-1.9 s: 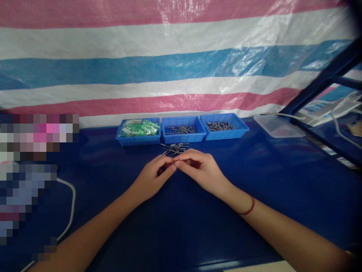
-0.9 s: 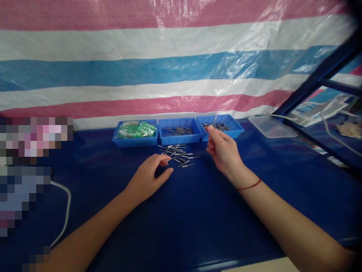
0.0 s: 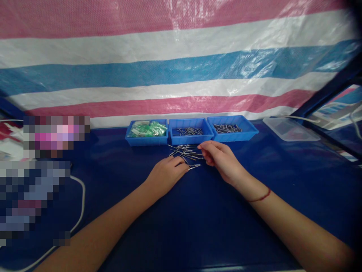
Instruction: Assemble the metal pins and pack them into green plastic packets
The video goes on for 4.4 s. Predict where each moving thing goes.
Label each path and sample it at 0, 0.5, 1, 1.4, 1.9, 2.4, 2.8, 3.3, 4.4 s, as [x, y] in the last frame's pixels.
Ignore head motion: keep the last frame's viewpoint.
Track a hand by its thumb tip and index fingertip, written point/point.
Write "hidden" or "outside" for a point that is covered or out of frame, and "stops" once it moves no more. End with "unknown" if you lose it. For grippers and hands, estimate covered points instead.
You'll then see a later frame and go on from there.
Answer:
left hand: [187, 171]/[189, 171] [183, 169]/[183, 171] [184, 172]/[185, 169] [186, 168]/[184, 162] [179, 160]/[178, 157] [180, 160]/[180, 158] [180, 161]/[180, 158] [179, 159]/[181, 153] [186, 167]/[187, 169]
right hand: [201, 145]/[198, 149] [192, 175]/[190, 168] [192, 164]/[188, 165] [191, 154]/[190, 152] [185, 162]/[182, 162] [184, 165]/[179, 168] [188, 162]/[186, 161] [193, 151]/[194, 162] [198, 149]/[196, 157]

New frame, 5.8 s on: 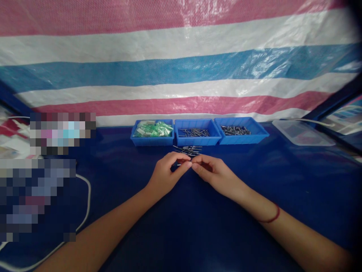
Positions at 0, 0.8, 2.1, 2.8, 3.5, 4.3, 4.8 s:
metal pin: [191, 161] [191, 160] [216, 136] hidden hidden hidden hidden
metal pin: hidden hidden hidden [196, 156] [192, 160] [191, 155] [226, 129]
left hand: [190, 164]/[190, 161] [187, 163]/[188, 161] [182, 163]/[182, 164] [181, 160]/[181, 161] [189, 165]/[190, 166] [188, 164]/[185, 150] [191, 171]/[196, 167]
right hand: [192, 165]/[191, 170] [193, 164]/[191, 166] [223, 136]/[218, 140] [201, 159]/[197, 161] [196, 162]/[194, 163] [199, 159]/[196, 163] [231, 130]/[228, 134]

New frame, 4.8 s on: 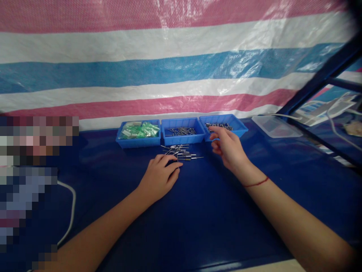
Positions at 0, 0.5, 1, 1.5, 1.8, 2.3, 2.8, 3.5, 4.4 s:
metal pin: hidden [181, 157] [178, 159] [177, 160] [173, 161] [216, 125] hidden hidden hidden
left hand: [178, 170]/[183, 165] [172, 164]/[178, 160] [176, 165]/[179, 161] [177, 166]/[177, 165] [174, 163]/[172, 164] [168, 160]/[170, 155] [165, 159]/[166, 160] [176, 164]/[178, 167] [176, 164]/[176, 165]
right hand: [213, 128]/[210, 132] [187, 158]/[183, 157] [181, 162]/[179, 164] [181, 163]/[179, 164] [181, 165]/[178, 166] [215, 127]/[215, 132] [198, 141]/[194, 145] [180, 161]/[179, 162] [179, 164]/[177, 168]

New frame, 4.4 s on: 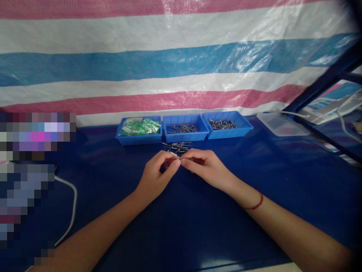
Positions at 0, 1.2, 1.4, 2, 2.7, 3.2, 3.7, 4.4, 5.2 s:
metal pin: hidden hidden hidden hidden [180, 156] [175, 159] [209, 119] hidden hidden
metal pin: hidden hidden hidden hidden [183, 179] [183, 179] [183, 179] [214, 171] [186, 168]
left hand: [178, 162]/[178, 163] [174, 160]/[176, 147] [164, 155]/[174, 150] [167, 156]/[173, 151] [181, 164]/[181, 160] [178, 162]/[175, 160] [179, 164]/[181, 158] [185, 174]/[190, 174] [187, 174]/[187, 173]
right hand: [181, 162]/[179, 166] [194, 153]/[190, 153] [193, 154]/[190, 155] [190, 156]/[187, 158] [183, 159]/[181, 159] [185, 160]/[182, 160] [210, 129]/[206, 133] [209, 165]/[214, 170] [186, 166]/[189, 170]

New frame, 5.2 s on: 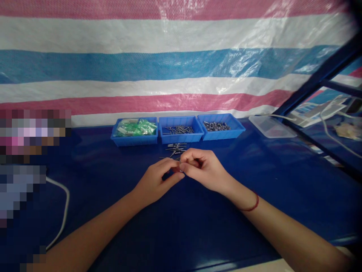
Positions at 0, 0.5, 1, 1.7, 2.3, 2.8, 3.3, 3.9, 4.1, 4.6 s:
metal pin: [181, 168] [179, 166] [178, 163] [191, 129] hidden hidden hidden hidden hidden hidden
metal pin: hidden hidden hidden hidden hidden [172, 159] [172, 160] [174, 159] [176, 158] [214, 122]
left hand: [182, 175]/[182, 174] [182, 172]/[180, 177] [178, 168]/[177, 167] [167, 159]/[167, 153] [164, 161]/[164, 162] [169, 161]/[169, 159] [168, 161]/[170, 159] [167, 161]/[170, 159] [168, 161]/[170, 160] [169, 163]/[173, 160]
right hand: [181, 167]/[184, 171] [178, 168]/[178, 170] [181, 166]/[177, 166] [195, 138]/[192, 141] [185, 151]/[182, 154] [174, 163]/[174, 171] [173, 165]/[170, 168] [176, 162]/[174, 162] [179, 161]/[177, 161] [217, 121]/[213, 131]

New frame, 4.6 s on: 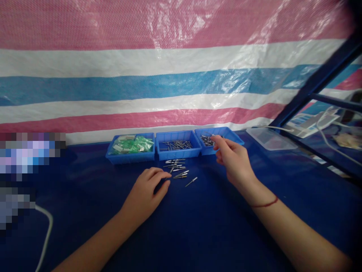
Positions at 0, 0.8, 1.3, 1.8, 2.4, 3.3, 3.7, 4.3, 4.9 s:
metal pin: hidden [173, 180] [173, 180] [174, 179] [204, 143] hidden hidden hidden hidden
metal pin: [191, 182] [191, 182] [191, 182] [191, 182] [191, 182] [174, 181] [172, 180] [174, 177] [199, 143]
right hand: [215, 137]/[212, 147] [177, 183]/[173, 186] [176, 184]/[171, 186] [177, 183]/[176, 184] [208, 142]/[203, 149] [179, 184]/[177, 187] [175, 185]/[173, 187] [177, 180]/[179, 179] [206, 145]/[203, 150]

